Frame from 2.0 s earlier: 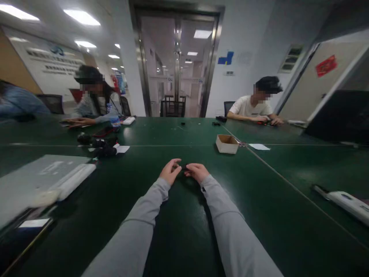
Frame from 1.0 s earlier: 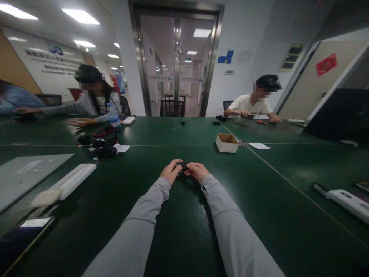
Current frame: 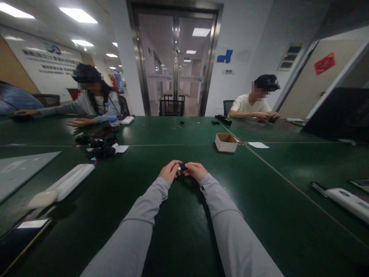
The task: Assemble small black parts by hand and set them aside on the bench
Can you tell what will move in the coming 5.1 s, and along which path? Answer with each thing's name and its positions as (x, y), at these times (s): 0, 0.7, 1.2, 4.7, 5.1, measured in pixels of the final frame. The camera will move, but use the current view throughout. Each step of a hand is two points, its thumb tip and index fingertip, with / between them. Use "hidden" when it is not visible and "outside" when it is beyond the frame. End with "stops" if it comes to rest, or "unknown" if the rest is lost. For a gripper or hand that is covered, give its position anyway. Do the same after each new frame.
small black part with silver screw: (183, 167) (183, 165) (181, 166) (191, 167) (184, 164)
left hand: (179, 165)/(181, 163) (179, 166)/(180, 161) (176, 163)/(179, 162) (115, 176)/(109, 161) (183, 165)/(185, 159)
right hand: (183, 164)/(185, 167) (183, 164)/(186, 165) (183, 166)/(184, 166) (188, 172)/(190, 169) (181, 168)/(182, 166)

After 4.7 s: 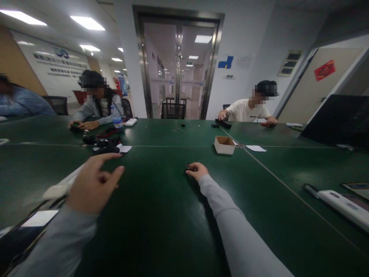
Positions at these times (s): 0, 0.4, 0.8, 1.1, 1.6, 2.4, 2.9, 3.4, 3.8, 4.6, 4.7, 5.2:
small black part with silver screw: (190, 168) (184, 164) (180, 161) stops
left hand: (122, 170)/(117, 158) (182, 166)/(184, 160) (178, 161)/(177, 158) (178, 163)/(178, 160) (177, 162)/(178, 161) (176, 162)/(177, 163) (176, 161)/(177, 163) (176, 160)/(177, 164) (176, 159)/(177, 165) (176, 163)/(178, 160) (176, 164)/(178, 159) (178, 161)/(177, 158)
right hand: (187, 172)/(189, 169) (180, 168)/(181, 166) (180, 164)/(179, 158) (182, 162)/(182, 157) stops

